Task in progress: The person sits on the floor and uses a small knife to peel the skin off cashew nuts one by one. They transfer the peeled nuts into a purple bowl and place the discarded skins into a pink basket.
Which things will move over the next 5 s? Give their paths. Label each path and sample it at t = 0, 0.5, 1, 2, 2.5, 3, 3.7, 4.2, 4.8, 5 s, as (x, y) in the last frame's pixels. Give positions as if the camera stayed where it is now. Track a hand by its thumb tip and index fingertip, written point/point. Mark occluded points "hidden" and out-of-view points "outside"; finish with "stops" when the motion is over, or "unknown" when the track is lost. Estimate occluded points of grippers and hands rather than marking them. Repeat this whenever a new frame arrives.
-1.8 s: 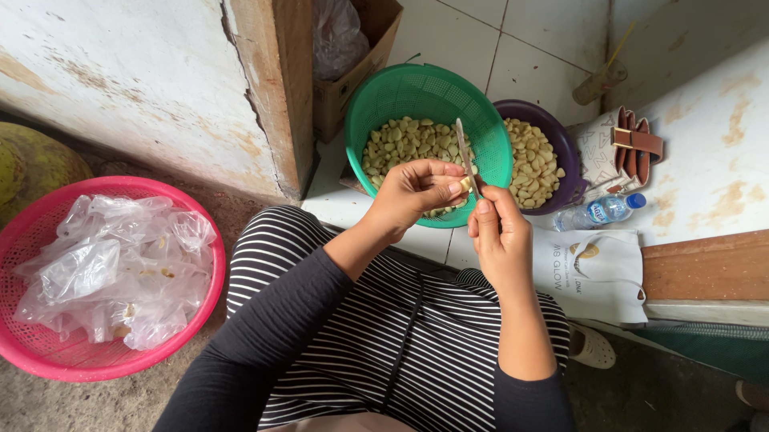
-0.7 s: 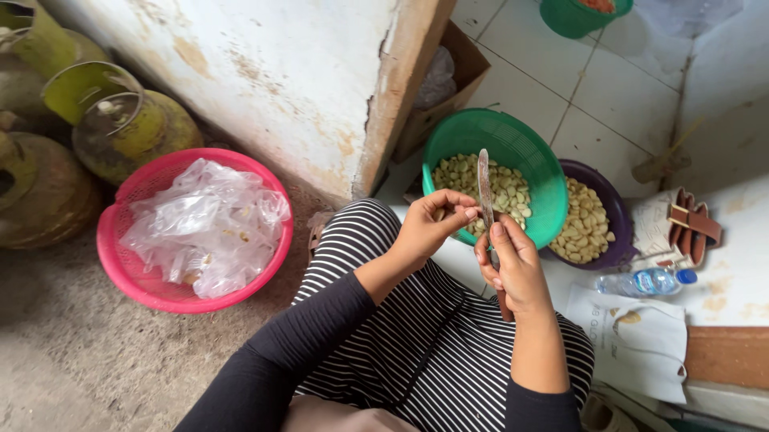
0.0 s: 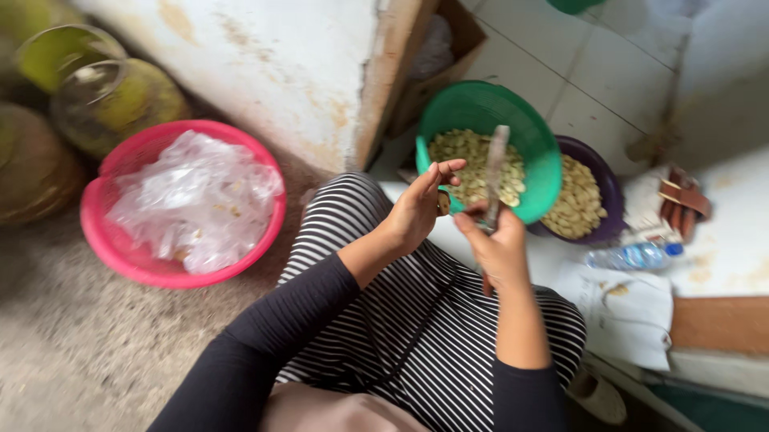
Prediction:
small knife with brown handle: (491, 210) (551, 217) (565, 215) (530, 214) (532, 213) (531, 216) (542, 208) (524, 206) (541, 213) (540, 215)
pale cashew nut: (482, 191) (517, 205) (527, 208) (517, 201) (521, 200) (520, 204) (527, 219) (510, 202) (514, 201) (519, 204)
left hand: (434, 164)/(466, 163) (511, 187)/(522, 196) (516, 212)/(519, 204) (513, 204)/(521, 197) (512, 198)/(521, 197) (513, 202)/(521, 203) (519, 217)/(526, 213) (509, 196)/(522, 190) (511, 201)/(516, 191) (514, 207)/(520, 196)
right hand: (459, 214)/(467, 210) (520, 215)/(525, 208) (540, 212)/(549, 197) (532, 222)/(534, 197) (532, 224)/(536, 197) (532, 223)/(532, 206) (543, 211)/(542, 213) (529, 211)/(516, 203) (535, 213)/(530, 201) (517, 211)/(525, 201)

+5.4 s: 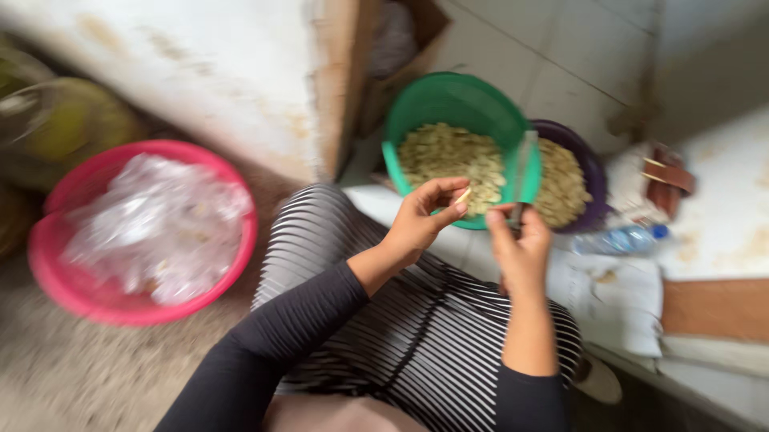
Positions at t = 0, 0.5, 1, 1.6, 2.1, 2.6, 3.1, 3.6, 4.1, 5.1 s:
small knife with brown handle: (517, 210) (335, 187) (275, 214) (551, 212) (585, 211) (566, 194) (581, 196) (575, 202) (532, 193) (492, 186)
pale cashew nut: (463, 197) (172, 238) (217, 231) (527, 204) (567, 211) hidden hidden hidden hidden hidden
pale cashew nut: hidden hidden hidden hidden hidden hidden hidden hidden (486, 183) (467, 177)
left hand: (466, 207)/(469, 183) (182, 249)/(170, 220) (222, 248)/(213, 211) (450, 207)/(457, 176) (452, 170)/(450, 161) (451, 176)/(447, 173) (460, 164)/(468, 163) (498, 169)/(497, 165) (485, 185)/(487, 177) (467, 177)/(474, 174)
right hand: (492, 213)/(497, 215) (314, 197)/(317, 187) (252, 235)/(249, 219) (530, 209)/(531, 210) (565, 209)/(574, 210) (550, 186)/(559, 195) (562, 192)/(568, 200) (557, 200)/(563, 204) (518, 195)/(525, 200) (489, 193)/(488, 171)

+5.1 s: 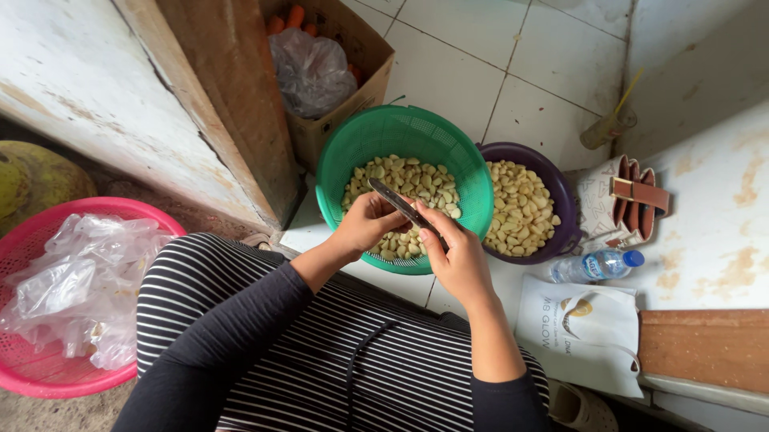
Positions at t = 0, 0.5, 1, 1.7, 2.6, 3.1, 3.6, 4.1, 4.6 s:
small knife with brown handle: (423, 222) (422, 219) (434, 217) (444, 214) (455, 203) (320, 228) (347, 213) (460, 230) (563, 254)
pale cashew nut: (408, 210) (413, 217) (426, 220) (417, 196) (304, 171) (53, 216) (177, 184) (431, 229) (542, 253)
left hand: (407, 211)/(416, 206) (413, 216)/(418, 212) (425, 221)/(422, 216) (413, 195)/(424, 195) (292, 173)/(309, 171) (41, 213)/(55, 205) (174, 189)/(183, 176) (432, 246)/(428, 216) (452, 205)/(434, 205)
right hand: (421, 231)/(418, 206) (422, 227)/(423, 209) (433, 224)/(434, 217) (450, 221)/(439, 222) (432, 212)/(434, 208) (293, 234)/(307, 229) (320, 227)/(337, 228) (435, 228)/(439, 229) (538, 254)/(544, 257)

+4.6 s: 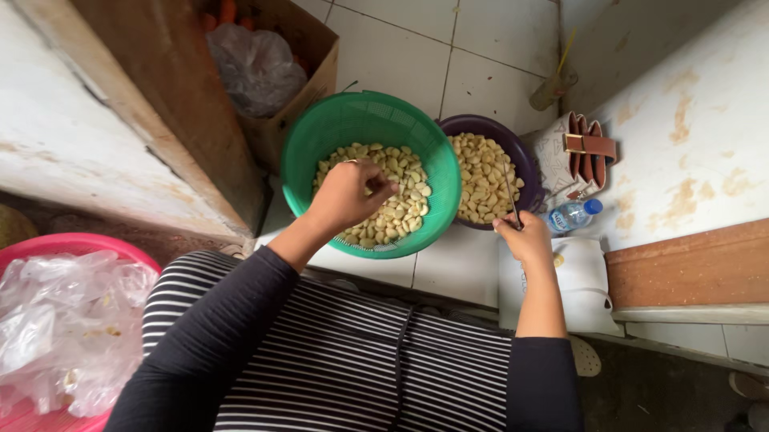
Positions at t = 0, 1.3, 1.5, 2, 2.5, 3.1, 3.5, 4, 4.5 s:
small knife with brown handle: (517, 218) (500, 208) (500, 206) (467, 190) (439, 199) (417, 198) (420, 200) (452, 210) (528, 232)
pale cashew nut: hidden hidden hidden (435, 190) (422, 196) (408, 198) (408, 194) (422, 199) (502, 213)
left hand: (398, 188)/(381, 190) (404, 193)/(411, 191) (408, 195)/(411, 190) (438, 197)/(436, 185) (424, 204)/(413, 194) (410, 203)/(401, 193) (409, 199)/(399, 192) (426, 202)/(417, 193) (439, 197)/(437, 197)
right hand: (494, 223)/(501, 225) (482, 204)/(490, 195) (480, 202)/(490, 197) (474, 189)/(461, 199) (449, 210)/(435, 195) (426, 209)/(419, 193) (426, 205)/(417, 198) (458, 206)/(446, 198) (501, 215)/(504, 225)

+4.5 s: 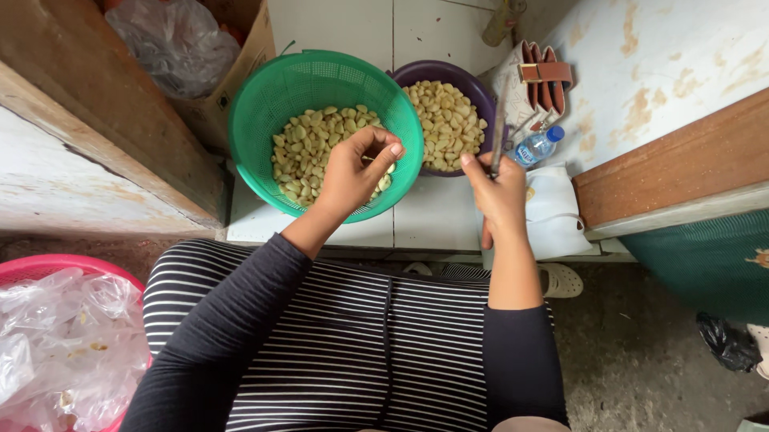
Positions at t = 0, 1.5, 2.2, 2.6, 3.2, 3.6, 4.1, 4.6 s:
small knife with brown handle: (494, 172) (454, 144) (441, 132) (418, 117) (378, 166) (354, 185) (349, 187) (349, 178)
pale cashew nut: hidden hidden hidden (383, 105) (361, 157) (340, 177) (337, 192) (338, 196)
left hand: (398, 148)/(396, 149) (322, 130)/(326, 122) (354, 134)/(353, 126) (382, 110)/(377, 107) (358, 165)/(348, 162) (337, 181)/(330, 173) (332, 190)/(324, 183) (335, 198)/(330, 190)
right hand: (464, 158)/(470, 168) (440, 151)/(444, 146) (429, 142)/(431, 128) (421, 113)/(406, 120) (384, 175)/(369, 149) (358, 198)/(347, 166) (350, 199)/(343, 178) (354, 192)/(351, 187)

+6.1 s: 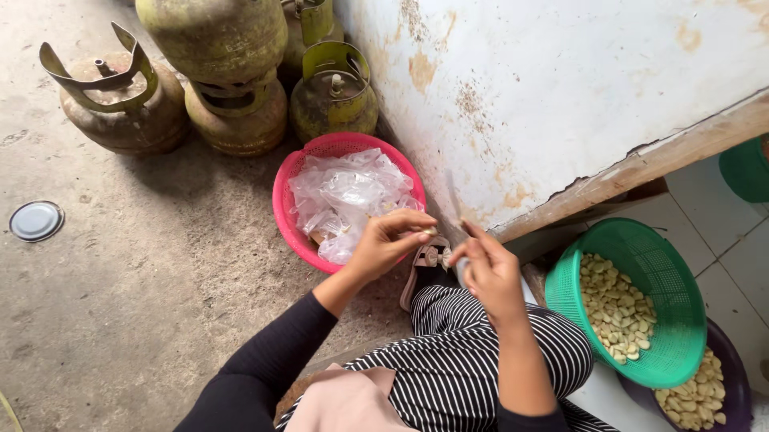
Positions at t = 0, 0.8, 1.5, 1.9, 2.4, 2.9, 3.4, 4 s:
small knife with brown handle: (466, 228) (425, 222) (417, 202) (409, 197) (408, 203) (435, 221) (461, 234) (467, 249)
pale cashew nut: (429, 230) (410, 227) (387, 216) (387, 206) (392, 201) (429, 207) (448, 225) (453, 231)
left hand: (426, 237)/(433, 222) (408, 235)/(411, 212) (390, 222)/(390, 206) (384, 211)/(386, 199) (387, 205)/(391, 191) (424, 211)/(431, 201) (447, 224)/(449, 221) (454, 233)/(452, 227)
right hand: (469, 241)/(460, 219) (436, 239)/(425, 221) (420, 206)/(410, 193) (413, 205)/(405, 188) (409, 210)/(411, 181) (436, 231)/(437, 205) (461, 242)/(463, 222) (468, 251)/(465, 228)

